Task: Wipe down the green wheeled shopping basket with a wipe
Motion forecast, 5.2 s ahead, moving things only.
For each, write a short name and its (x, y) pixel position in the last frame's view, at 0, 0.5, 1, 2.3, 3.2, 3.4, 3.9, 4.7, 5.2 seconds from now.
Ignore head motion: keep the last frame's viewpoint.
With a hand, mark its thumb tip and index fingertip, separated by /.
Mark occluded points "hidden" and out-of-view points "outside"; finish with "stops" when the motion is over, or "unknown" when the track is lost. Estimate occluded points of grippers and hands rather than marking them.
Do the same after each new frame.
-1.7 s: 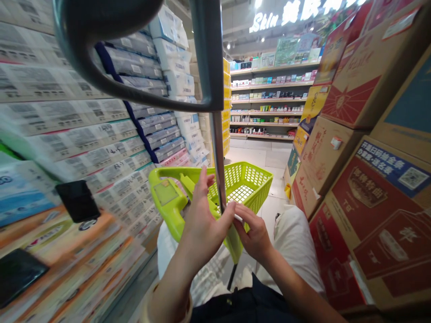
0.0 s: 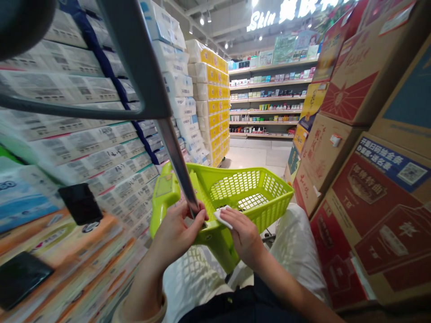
green wheeled shopping basket: (226, 205) (230, 201) (228, 195) (227, 198) stops
white wipe: (223, 218) (239, 212) (241, 210) (234, 219) (240, 210) (233, 209) (235, 213) (234, 212) (241, 211)
left hand: (206, 211)/(205, 216) (199, 208)/(194, 196) (236, 226)/(239, 199) (225, 216)/(224, 222) (226, 216)/(224, 222) (226, 216)/(224, 222) (226, 221)/(223, 224) stops
right hand: (233, 225)/(219, 214) (244, 219)/(231, 208) (244, 218)/(234, 208) (241, 229)/(231, 221) (246, 220)/(233, 209) stops

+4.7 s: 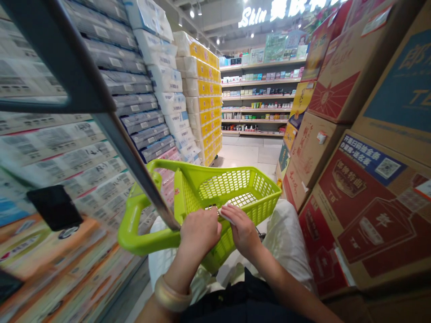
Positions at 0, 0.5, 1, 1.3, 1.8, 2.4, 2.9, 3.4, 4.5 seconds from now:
white wipe: (224, 211) (231, 210) (225, 211) (233, 211) (222, 211) (235, 210) (229, 211) (227, 211) (235, 207)
left hand: (214, 221)/(213, 219) (214, 221)/(213, 221) (215, 219)/(213, 222) (216, 219)/(213, 222) (216, 219)/(214, 221) (215, 219)/(212, 223) (210, 219)/(206, 223) (210, 216)/(205, 219) (229, 212)/(226, 214)
right hand: (231, 220)/(218, 210) (233, 219)/(221, 209) (233, 222)/(221, 210) (236, 219)/(224, 208) (231, 221)/(219, 210) (237, 218)/(225, 207) (235, 220)/(222, 208) (237, 220)/(224, 208) (242, 216)/(232, 204)

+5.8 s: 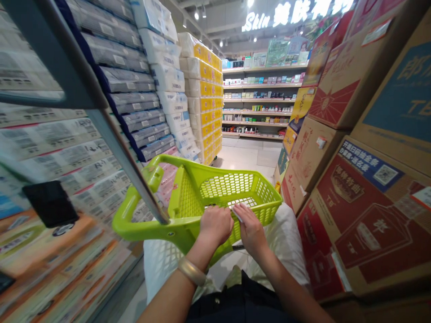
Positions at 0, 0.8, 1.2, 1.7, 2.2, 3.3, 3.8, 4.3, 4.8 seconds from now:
white wipe: (236, 212) (235, 211) (235, 211) (245, 209) (251, 207) (245, 209) (240, 209) (237, 208) (237, 207)
left hand: (230, 217)/(227, 219) (230, 216)/(226, 219) (230, 216)/(226, 219) (230, 216)/(226, 220) (230, 215)/(226, 220) (229, 216)/(226, 219) (229, 215)/(225, 219) (222, 213)/(218, 217) (216, 208)/(210, 213)
right hand: (243, 220)/(233, 207) (243, 220)/(232, 207) (244, 220)/(233, 207) (248, 217)/(238, 205) (252, 215)/(242, 203) (246, 217)/(236, 205) stops

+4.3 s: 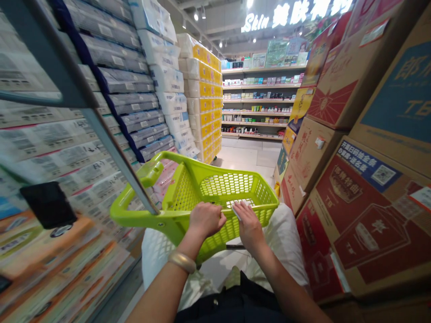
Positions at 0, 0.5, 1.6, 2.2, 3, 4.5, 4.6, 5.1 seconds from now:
green wheeled shopping basket: (211, 197) (210, 195) (209, 194) (212, 191) (211, 192) (216, 192) (216, 193) (220, 193)
white wipe: (236, 208) (237, 207) (246, 211) (247, 214) (258, 215) (234, 233) (242, 226) (244, 223)
left hand: (221, 214)/(217, 217) (215, 208)/(209, 213) (218, 207)/(209, 215) (227, 210)/(228, 202) (232, 218)/(234, 211) (227, 248)/(231, 219) (228, 247)/(229, 220) (222, 236)/(225, 218)
right hand: (245, 218)/(235, 205) (245, 218)/(235, 205) (251, 218)/(241, 206) (254, 222)/(243, 210) (263, 224)/(253, 210) (244, 243)/(229, 233) (252, 238)/(237, 226) (251, 234)/(238, 222)

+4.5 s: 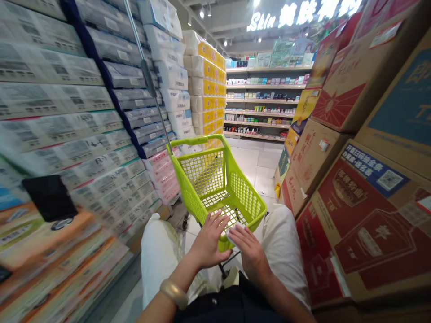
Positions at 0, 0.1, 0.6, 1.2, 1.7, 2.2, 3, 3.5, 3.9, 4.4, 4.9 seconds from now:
white wipe: (234, 232) (242, 226) (244, 223) (260, 218) (262, 217) (259, 218) (260, 215) (256, 217) (255, 218) (257, 216) (251, 217)
left hand: (227, 248)/(231, 219) (227, 247)/(229, 220) (222, 236)/(225, 218) (225, 236)/(228, 218) (224, 236)/(227, 219) (223, 234)/(227, 217) stops
right hand: (244, 243)/(229, 233) (252, 238)/(237, 226) (251, 235)/(238, 221) (262, 230)/(251, 215) (264, 229)/(254, 214) (262, 228)/(253, 215) (262, 228)/(251, 213) (257, 230)/(246, 215) (258, 230)/(246, 215) (259, 228)/(249, 213) (253, 230)/(242, 216)

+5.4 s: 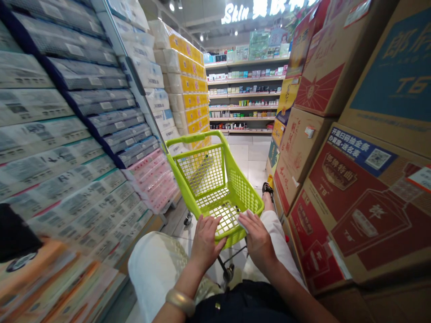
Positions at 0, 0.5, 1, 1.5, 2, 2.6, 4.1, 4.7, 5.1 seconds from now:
green wheeled shopping basket: (215, 189) (216, 189) (216, 189) (216, 189) (216, 189) (216, 189) (227, 181) (222, 187) (219, 193)
white wipe: (243, 218) (241, 219) (237, 222) (229, 228) (224, 231) (235, 226) (241, 207) (218, 229) (211, 235)
left hand: (223, 235)/(223, 218) (223, 236)/(224, 223) (224, 237)/(224, 232) (224, 236)/(223, 235) (224, 237)/(224, 234) (222, 237)/(223, 236) (206, 212)/(209, 212) (220, 239)/(218, 230) (215, 246)/(212, 245)
right hand: (245, 233)/(231, 221) (246, 232)/(232, 221) (247, 233)/(233, 223) (241, 239)/(226, 230) (235, 243)/(218, 235) (244, 237)/(228, 228) (246, 212)/(235, 206) (227, 236)/(213, 233) (220, 245)/(206, 242)

